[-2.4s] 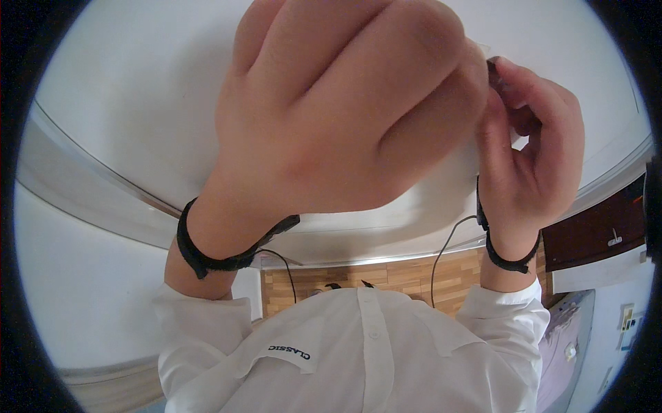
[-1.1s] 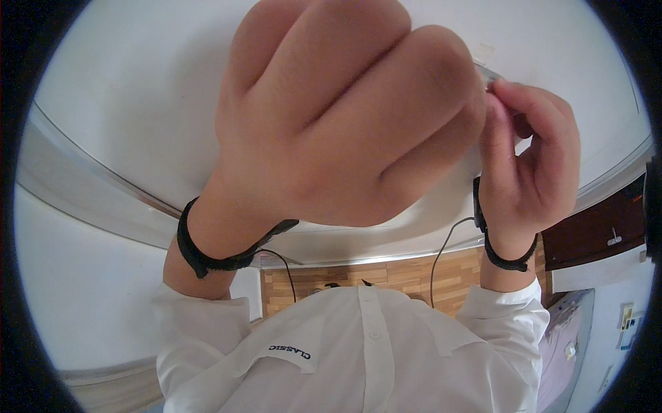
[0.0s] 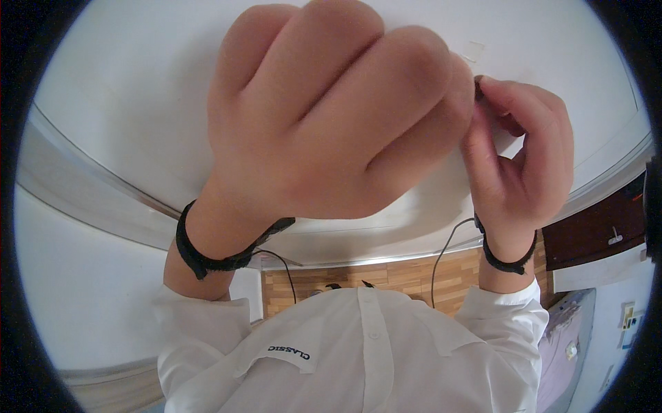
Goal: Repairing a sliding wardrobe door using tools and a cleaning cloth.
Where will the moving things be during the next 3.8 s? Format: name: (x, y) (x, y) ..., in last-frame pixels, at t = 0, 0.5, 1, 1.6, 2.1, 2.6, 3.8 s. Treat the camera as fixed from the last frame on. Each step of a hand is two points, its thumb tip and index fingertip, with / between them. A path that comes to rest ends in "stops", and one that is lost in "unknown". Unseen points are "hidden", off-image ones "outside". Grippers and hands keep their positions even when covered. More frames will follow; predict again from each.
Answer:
small metal scraper blade: (478, 85) outside (425, 8) (452, 102) (499, 128) (520, 177) (534, 174)
left hand: (398, 84)/(436, 66) (365, 2)/outside (350, 12)/outside (307, 128)/(331, 130) (315, 209)/(328, 210) (333, 255)/(338, 251) (358, 261)/(364, 252)
right hand: (475, 103)/(490, 82) (455, 16)/outside (460, 29)/(473, 11) (431, 123)/(435, 111) (495, 143)/(516, 131) (507, 185)/(527, 181) (535, 184)/(550, 173)

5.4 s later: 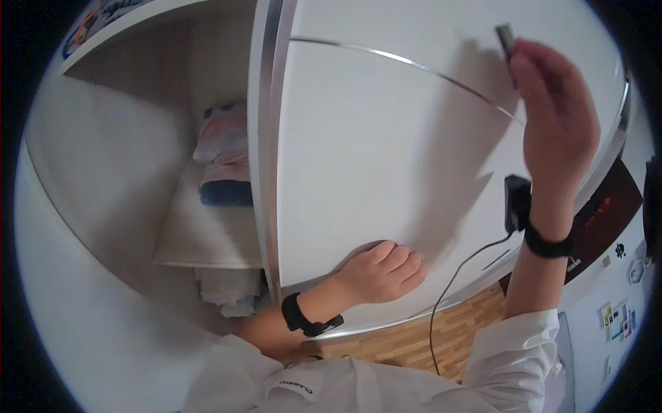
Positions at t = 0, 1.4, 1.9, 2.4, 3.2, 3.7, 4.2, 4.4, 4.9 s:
small metal scraper blade: (509, 52) (508, 65) (511, 58) (507, 58) (509, 59) (514, 59) (517, 52) (518, 49) (514, 32)
left hand: (410, 267)/(415, 263) (414, 274)/(419, 272) (416, 275)/(420, 273) stops
right hand: (518, 64)/(518, 47) (517, 77)/(515, 57) (516, 62)/(516, 48) (511, 52)/(513, 50) (514, 54)/(509, 54) (516, 58)/(512, 57) (522, 56)/(521, 48) (527, 52)/(523, 43) (526, 60)/(523, 39)

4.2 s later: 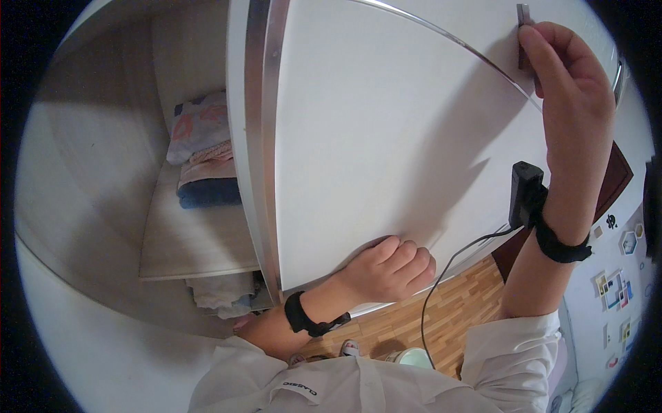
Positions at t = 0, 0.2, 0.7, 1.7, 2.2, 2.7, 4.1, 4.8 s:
small metal scraper blade: (523, 36) (524, 34) (523, 16) (506, 18) (486, 221) (462, 250) (430, 240) (429, 237)
left hand: (421, 261)/(423, 260) (420, 261)/(422, 260) (419, 263)/(422, 260) (411, 262)/(416, 259) (447, 106)/(467, 88) (385, 165)/(405, 165) (315, 139)/(317, 145) (277, 226)/(285, 213)
right hand: (530, 41)/(526, 32) (535, 38)/(529, 27) (536, 47)/(534, 25) (511, 40)/(520, 49) (491, 222)/(492, 219) (464, 253)/(465, 248) (428, 243)/(430, 239) (426, 241)/(426, 240)

